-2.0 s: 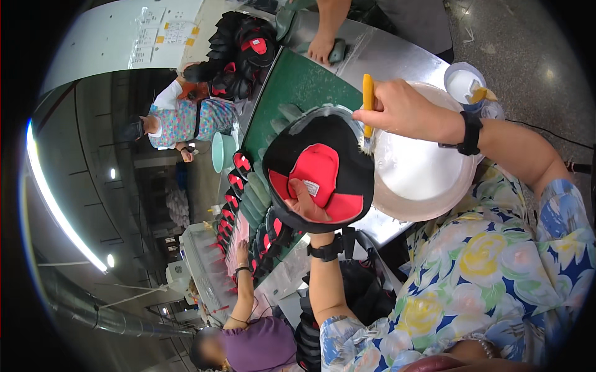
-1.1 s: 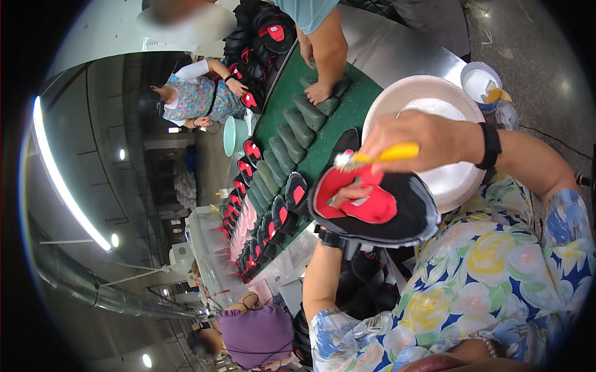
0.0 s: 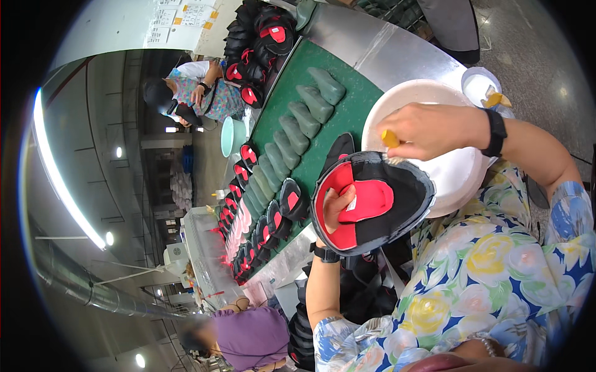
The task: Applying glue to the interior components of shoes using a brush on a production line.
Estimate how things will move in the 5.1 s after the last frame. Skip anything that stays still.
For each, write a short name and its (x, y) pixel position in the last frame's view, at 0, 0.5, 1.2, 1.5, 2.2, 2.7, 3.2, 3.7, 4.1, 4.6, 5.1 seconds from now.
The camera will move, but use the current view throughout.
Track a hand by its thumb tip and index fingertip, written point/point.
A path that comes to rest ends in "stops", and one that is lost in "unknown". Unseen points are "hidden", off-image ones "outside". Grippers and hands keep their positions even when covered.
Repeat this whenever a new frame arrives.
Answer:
yellow-handled glue brush: (391, 143) (410, 124) (429, 129) (412, 146) (409, 164) (430, 114) (367, 99) (394, 103) (395, 127) (386, 146) (374, 133)
black shoe upper with red lining: (371, 201) (284, 189) (299, 175) stops
black shoe upper with red lining: (339, 151) (339, 151) (339, 151) (293, 174) (321, 183) (317, 198) (357, 156) (356, 123) (362, 115) (389, 180) (393, 177)
left hand: (352, 186)/(351, 174) (288, 201)/(282, 195) (321, 205)/(316, 205) (341, 174)/(335, 182) (360, 195)/(364, 171) (315, 198)/(316, 188) (289, 169)/(300, 148) (322, 165)/(310, 147) (327, 155)/(298, 147) (335, 183)/(321, 165) (367, 175)/(361, 154)
right hand: (393, 155)/(393, 142) (408, 134)/(410, 125) (429, 130)/(432, 126) (412, 150)/(419, 145) (412, 175)/(414, 165) (435, 125)/(435, 114) (368, 115)/(371, 98) (384, 104)/(398, 106) (387, 129)/(394, 129) (391, 162)/(389, 150) (376, 146)/(376, 131)

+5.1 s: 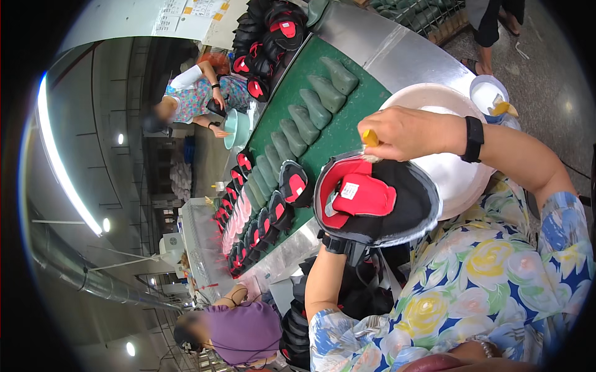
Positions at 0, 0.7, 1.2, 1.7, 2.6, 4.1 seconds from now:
yellow-handled glue brush: (371, 143) (377, 136) (394, 160) (427, 152) (428, 124) (430, 124)
black shoe upper with red lining: (377, 198) (361, 201) (327, 177) (305, 165) (293, 187) (293, 187)
left hand: (362, 183)/(358, 161) (335, 201)/(330, 183) (312, 193)/(308, 181) (307, 176)/(294, 178) (437, 265)/(437, 268) (341, 252)/(320, 251)
right hand: (371, 157)/(373, 141) (378, 151)/(383, 134) (393, 168)/(397, 160) (428, 154)/(430, 149) (425, 119)/(425, 114) (426, 118)/(427, 114)

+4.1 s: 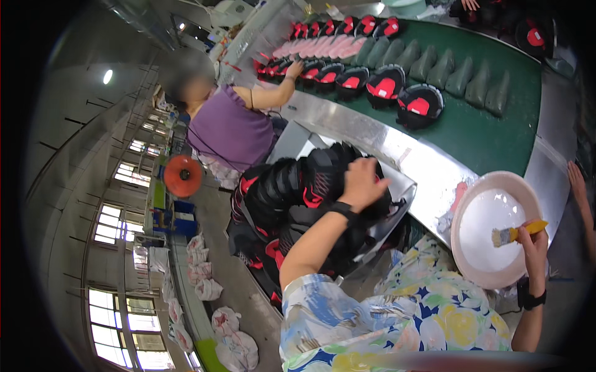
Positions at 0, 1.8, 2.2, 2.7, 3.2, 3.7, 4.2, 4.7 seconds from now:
yellow-handled glue brush: (519, 232) (523, 220) (533, 202) (532, 207) (513, 220) (532, 230) (514, 219) (519, 217)
black shoe upper with red lining: (374, 189) (404, 127) (461, 179) (472, 161) (502, 193) (451, 199) (461, 207) (471, 216)
left hand: (387, 181)/(376, 160) (385, 117)/(390, 104) (465, 161)/(474, 150) (459, 155)/(458, 140) (478, 190)/(487, 174) (450, 181)/(458, 178) unknown
right hand: (523, 229)/(524, 227) (514, 226)/(519, 222) (523, 209)/(531, 202) (531, 204)/(532, 209) (510, 219)/(510, 222) (523, 234)/(530, 228) (508, 223)/(516, 219) (510, 223)/(518, 220)

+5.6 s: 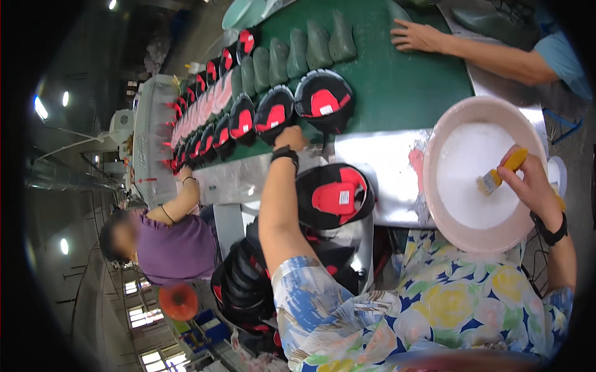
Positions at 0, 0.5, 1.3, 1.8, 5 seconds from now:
yellow-handled glue brush: (502, 171) (487, 170) (469, 182) (522, 135) (515, 170)
black shoe upper with red lining: (333, 196) (349, 197) (378, 173) (412, 173) (355, 88)
left hand: (309, 139)/(301, 127) (318, 179)/(327, 171) (351, 156)/(358, 144) (340, 116)/(341, 97) (354, 101)/(327, 95)
right hand: (502, 172)/(506, 171) (485, 175)/(491, 173) (471, 198)/(469, 184) (518, 151)/(522, 134) (516, 170)/(518, 169)

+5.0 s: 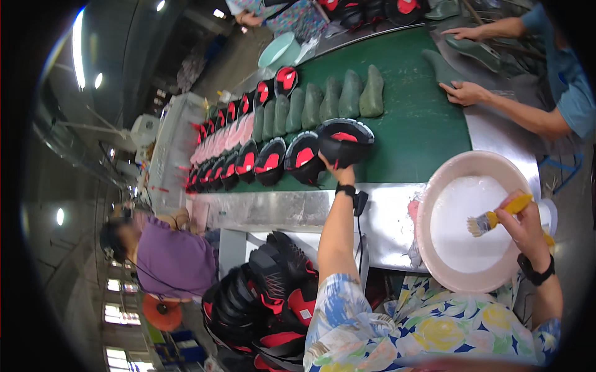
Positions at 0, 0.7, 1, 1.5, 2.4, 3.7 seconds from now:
yellow-handled glue brush: (499, 214) (484, 225) (493, 228) (489, 217) (483, 191) (488, 215)
black shoe upper with red lining: (346, 142) (312, 185) stops
black shoe upper with red lining: (289, 256) (278, 270) (290, 254) (349, 228) (397, 235) (388, 217)
left hand: (349, 153)/(324, 147) (297, 262)/(271, 243) (284, 257)/(283, 243) (327, 235)/(330, 206) (366, 250)/(334, 162) (338, 207)/(317, 190)
right hand: (500, 214)/(502, 212) (486, 223)/(488, 219) (497, 228)/(499, 221) (487, 222)/(490, 215) (477, 212)/(484, 190) (482, 225)/(489, 213)

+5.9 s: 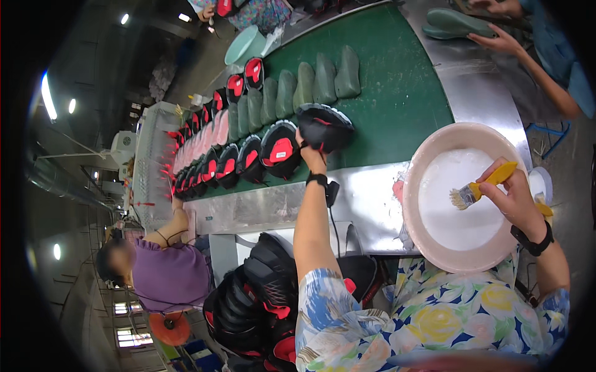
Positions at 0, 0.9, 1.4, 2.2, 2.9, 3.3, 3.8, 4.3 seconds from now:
yellow-handled glue brush: (482, 185) (467, 196) (441, 198) (476, 146) (471, 156) (474, 184) (452, 247) (462, 180)
black shoe upper with red lining: (325, 128) (344, 189) stops
black shoe upper with red lining: (359, 278) (338, 270) (356, 222) (396, 208) (384, 166) (413, 181) (434, 268) (422, 231)
left hand: (313, 134)/(298, 127) (324, 261)/(346, 241) (347, 238)/(361, 210) (356, 172)/(357, 149) (337, 158)/(332, 148) (366, 178)/(327, 149) (392, 214)/(373, 186) (378, 203)/(371, 180)
right hand: (484, 186)/(485, 180) (464, 202)/(468, 195) (437, 209)/(442, 198) (468, 166)/(477, 146) (469, 157)/(467, 159) (471, 187)/(466, 185) (445, 262)/(454, 251) (458, 195)/(468, 181)

